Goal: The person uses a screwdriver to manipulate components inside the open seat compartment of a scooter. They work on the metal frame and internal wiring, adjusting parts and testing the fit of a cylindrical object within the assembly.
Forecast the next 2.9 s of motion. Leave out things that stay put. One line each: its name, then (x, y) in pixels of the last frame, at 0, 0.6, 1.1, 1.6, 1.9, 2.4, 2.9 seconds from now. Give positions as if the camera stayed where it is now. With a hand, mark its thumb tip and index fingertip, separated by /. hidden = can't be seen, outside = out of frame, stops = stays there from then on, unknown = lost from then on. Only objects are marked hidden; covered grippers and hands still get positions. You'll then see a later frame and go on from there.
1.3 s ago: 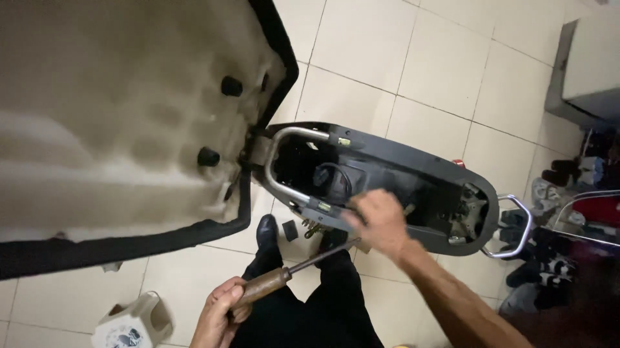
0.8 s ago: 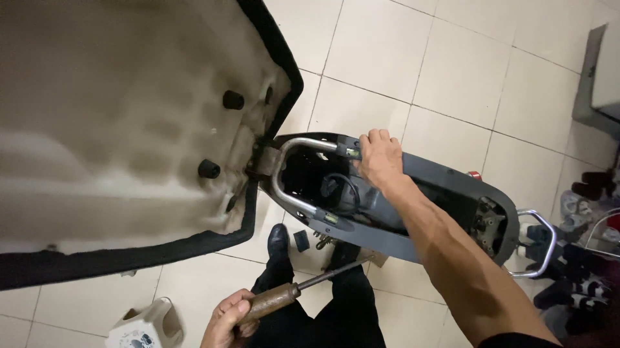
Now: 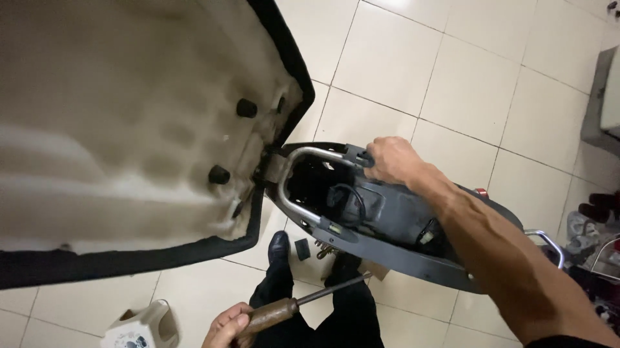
wooden-handled screwdriver: (294, 304) (305, 299) (303, 302) (317, 301) (326, 300) (364, 295) (430, 321)
left hand: (246, 314)/(252, 323) (257, 305)/(263, 317) (257, 307)/(263, 315) unknown
right hand: (365, 172)/(375, 159) (389, 184)/(401, 167) (421, 189)/(421, 175) (446, 196)/(443, 185) (464, 210)/(469, 188) (499, 282)/(472, 280) (469, 320)/(450, 305)

